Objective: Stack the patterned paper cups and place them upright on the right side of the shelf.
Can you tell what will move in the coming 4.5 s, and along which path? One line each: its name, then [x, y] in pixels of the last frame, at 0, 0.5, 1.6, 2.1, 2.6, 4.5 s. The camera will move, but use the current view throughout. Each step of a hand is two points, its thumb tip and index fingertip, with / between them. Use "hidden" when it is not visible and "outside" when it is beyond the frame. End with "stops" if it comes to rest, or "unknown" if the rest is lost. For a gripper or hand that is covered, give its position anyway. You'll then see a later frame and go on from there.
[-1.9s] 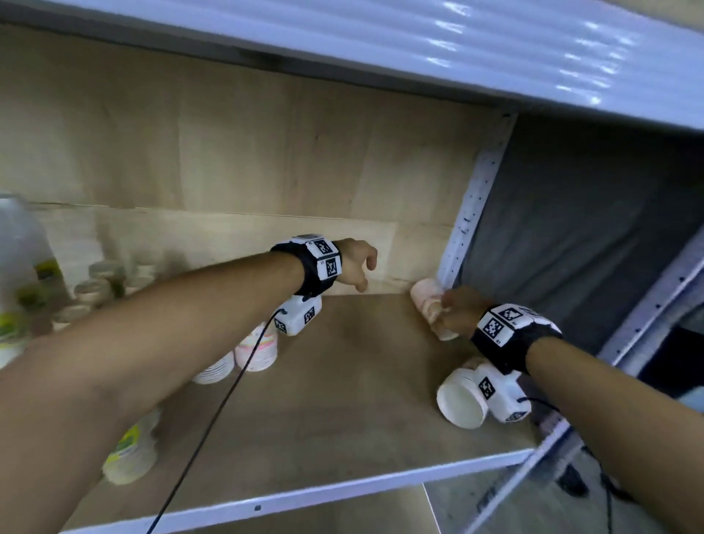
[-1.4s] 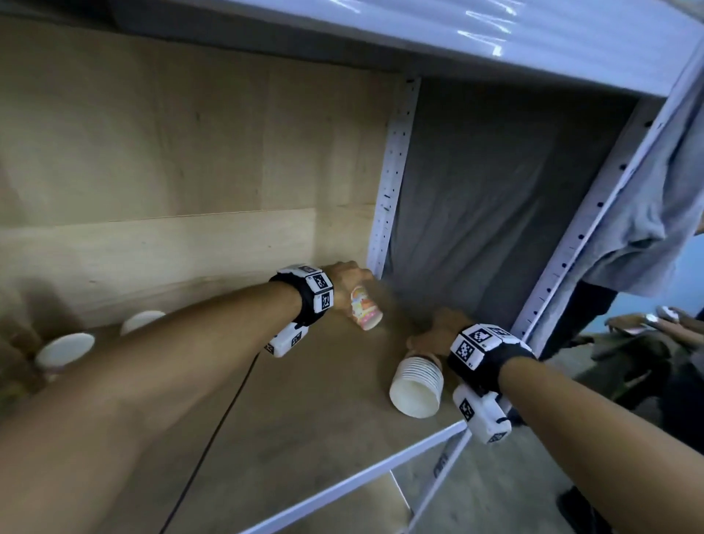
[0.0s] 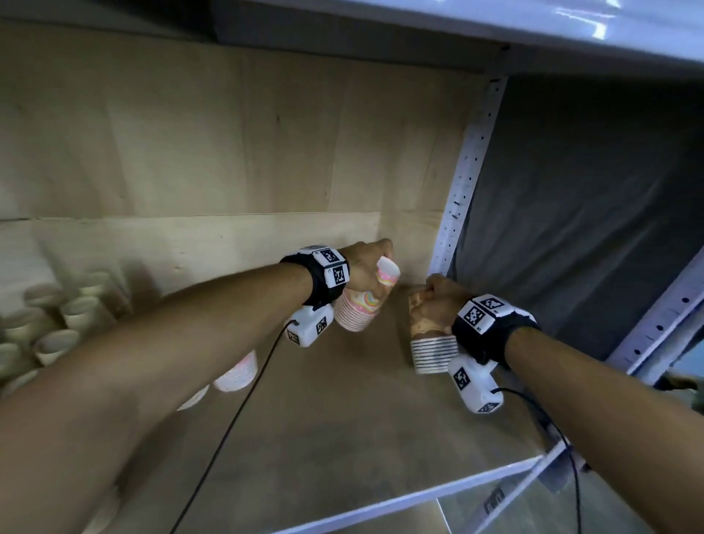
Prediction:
pink patterned paper cup stack: [365, 297] [316, 290] [327, 303] [346, 277] [366, 268] [379, 288]
brown patterned paper cup stack: [431, 336] [367, 301] [354, 302] [370, 286] [380, 279] [379, 255]
pink patterned paper cup stack: [236, 372] [236, 372] [236, 372] [236, 372] [236, 372] [229, 352]
brown patterned paper cup stack: [194, 397] [194, 397] [194, 397] [194, 397] hidden [173, 368]
left hand: [384, 296]/[388, 263] [329, 278]/[325, 246] [329, 278]/[323, 260] [341, 259]/[337, 241] [356, 257]/[349, 252] [180, 339]/[183, 308]
right hand: [405, 317]/[419, 298] [355, 283]/[362, 268] [338, 276]/[351, 269] [364, 264]/[363, 259] [377, 254]/[371, 250] [206, 334]/[207, 304]

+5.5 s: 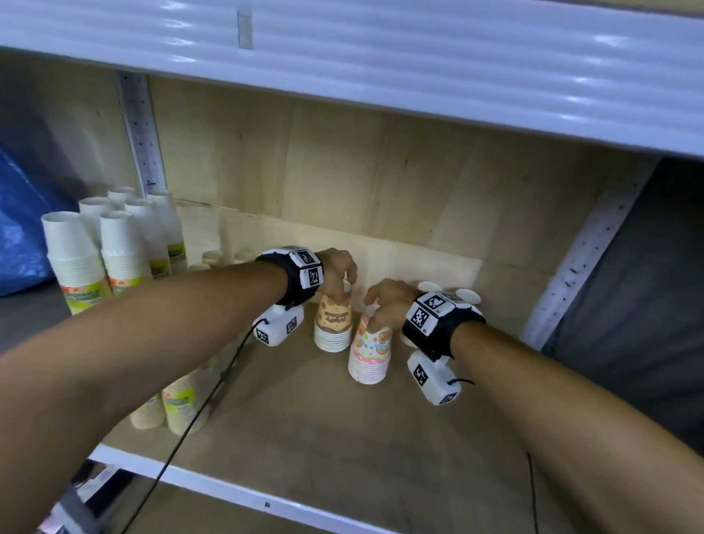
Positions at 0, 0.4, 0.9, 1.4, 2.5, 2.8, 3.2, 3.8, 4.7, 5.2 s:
pink patterned paper cup stack: [371, 349] [412, 364] [420, 381] [420, 382] [419, 384] [420, 383] [417, 348] [422, 343] stops
brown patterned paper cup stack: [333, 320] [397, 324] [420, 331] [444, 358] [447, 357] [449, 352] [459, 347] stops
left hand: [344, 299]/[353, 278] [412, 303]/[425, 286] [436, 308]/[455, 311] [439, 322]/[448, 311] [440, 362]/[446, 348] [440, 362]/[447, 344] [435, 328]/[441, 313] [441, 325]/[447, 308] stops
right hand: [370, 327]/[366, 302] [410, 342]/[413, 321] [424, 362]/[422, 338] [438, 343]/[441, 336] [436, 319]/[430, 317] [439, 318]/[435, 316] [463, 328]/[463, 317] [465, 332]/[467, 316] stops

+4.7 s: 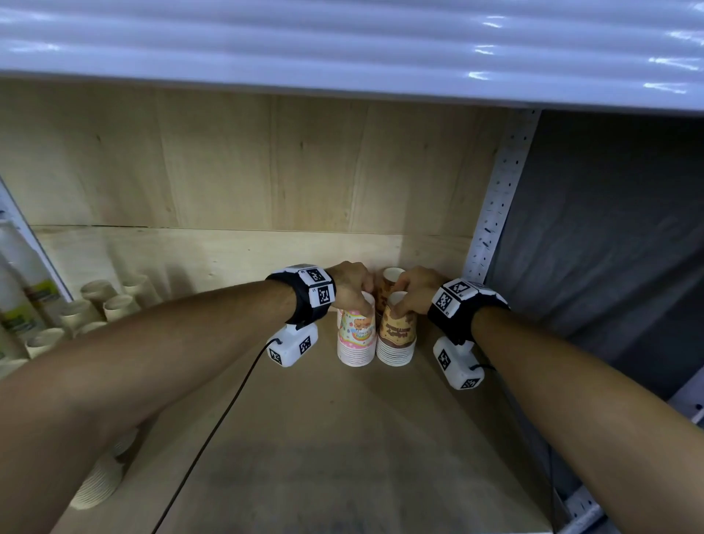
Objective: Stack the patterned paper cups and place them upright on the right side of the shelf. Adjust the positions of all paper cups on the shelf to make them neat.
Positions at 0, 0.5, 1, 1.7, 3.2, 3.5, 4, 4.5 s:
pink patterned paper cup stack: [356, 333] [355, 332] [317, 351] stops
brown patterned paper cup stack: [397, 331] [395, 332] [351, 353] stops
tan paper cup stack with label: hidden hidden hidden [42, 406] outside [100, 365] [184, 303] [206, 290]
tan paper cup stack with label: hidden hidden hidden hidden [99, 423] [196, 339] [258, 297] [264, 292]
left hand: [372, 312]/[369, 296] [371, 310]/[368, 292] [298, 293]/[298, 270] outside/[5, 355] [61, 375]/[87, 349] [147, 297]/[160, 277] [218, 264]/[226, 253] [239, 262]/[245, 252]
right hand: [392, 317]/[393, 298] [392, 317]/[394, 299] [357, 281]/[367, 268] [20, 372]/[30, 348] [123, 361]/[124, 335] [215, 299]/[211, 283] [272, 270]/[274, 257] [276, 266]/[278, 262]

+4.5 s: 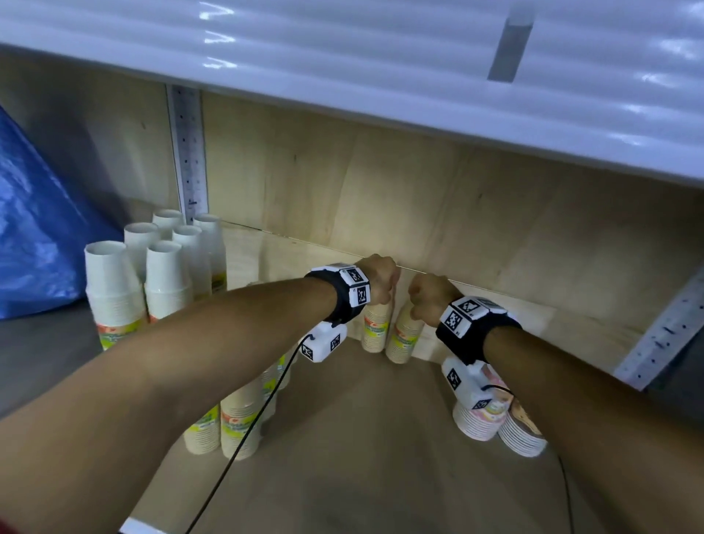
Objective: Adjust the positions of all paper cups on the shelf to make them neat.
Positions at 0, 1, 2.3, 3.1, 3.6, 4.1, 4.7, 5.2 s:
tan paper cup stack with label: [404, 334] [401, 335] [407, 313] stops
tan paper cup stack with label: [202, 427] [202, 427] [181, 428] [182, 442] [277, 393] [340, 331] [354, 321] [355, 322]
tan paper cup stack with label: [241, 424] [241, 424] [222, 432] [227, 447] [323, 403] [395, 363] [402, 351] [403, 353]
left hand: [383, 296]/[387, 286] [390, 294]/[393, 278] [207, 368]/[220, 338] [214, 375]/[225, 350] [301, 329]/[305, 306] [353, 289]/[355, 272] [364, 286]/[363, 280] [360, 293]/[364, 282]
right hand: [418, 308]/[418, 305] [413, 299]/[416, 291] [223, 375]/[233, 353] [229, 393]/[244, 371] [326, 355]/[333, 332] [399, 330]/[399, 313] [404, 327]/[405, 315] [406, 326]/[409, 320]

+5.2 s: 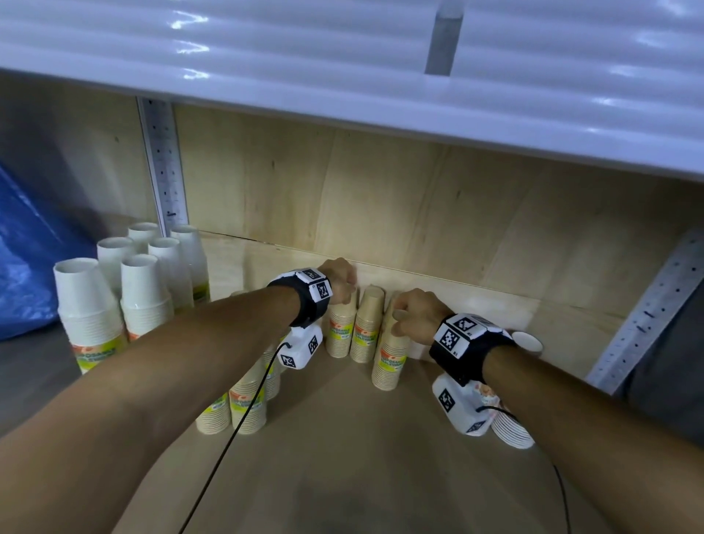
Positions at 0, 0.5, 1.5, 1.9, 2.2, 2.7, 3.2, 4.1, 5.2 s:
tan paper cup stack with label: [340, 326] [326, 315] stops
tan paper cup stack with label: [391, 353] [389, 354] [368, 371] [351, 384] stops
tan paper cup stack with label: [212, 412] [212, 412] [212, 412] [196, 404] [193, 408] [251, 391] [310, 354] [325, 344] [311, 387]
tan paper cup stack with label: [249, 402] [249, 402] [249, 402] [233, 401] [228, 407] [284, 392] [338, 363] [343, 350] [278, 397]
left hand: [346, 296]/[350, 285] [352, 286]/[349, 263] [228, 330]/[238, 308] [214, 357]/[230, 335] [213, 355]/[227, 341] [277, 331]/[287, 310] [329, 312]/[337, 292] [341, 314]/[347, 304] [287, 289]/[293, 267]
right hand: [393, 327]/[396, 320] [392, 315]/[393, 298] [230, 348]/[255, 325] [228, 367]/[244, 348] [231, 367]/[247, 348] [297, 345]/[304, 326] [350, 324]/[354, 307] [363, 324]/[367, 315] [316, 312]/[321, 286]

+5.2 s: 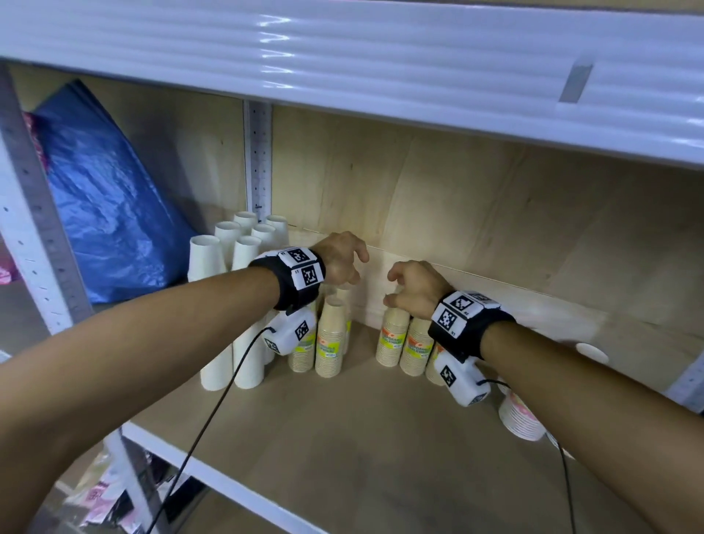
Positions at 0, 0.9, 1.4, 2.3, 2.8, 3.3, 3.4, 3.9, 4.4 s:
tan paper cup stack with label: [303, 347] [299, 341] [301, 342] [400, 357] [419, 363] [421, 365] [421, 366] [413, 371] [413, 371]
tan paper cup stack with label: [330, 337] [327, 340] [329, 339] [430, 365] [448, 370] [448, 370] [448, 370] [437, 381] [437, 381]
left hand: [360, 278]/[365, 259] [311, 305]/[318, 290] [308, 311]/[320, 299] [413, 320]/[419, 303] [431, 330]/[436, 316] [433, 334]/[437, 318] [434, 334]/[438, 318] [415, 288]/[413, 273] [341, 271]/[337, 243]
right hand: [384, 301]/[388, 278] [325, 316]/[332, 299] [330, 317]/[333, 304] [435, 333]/[439, 324] [452, 344]/[456, 336] [452, 344]/[452, 332] [452, 343]/[452, 330] [431, 301]/[439, 287] [364, 290]/[366, 267]

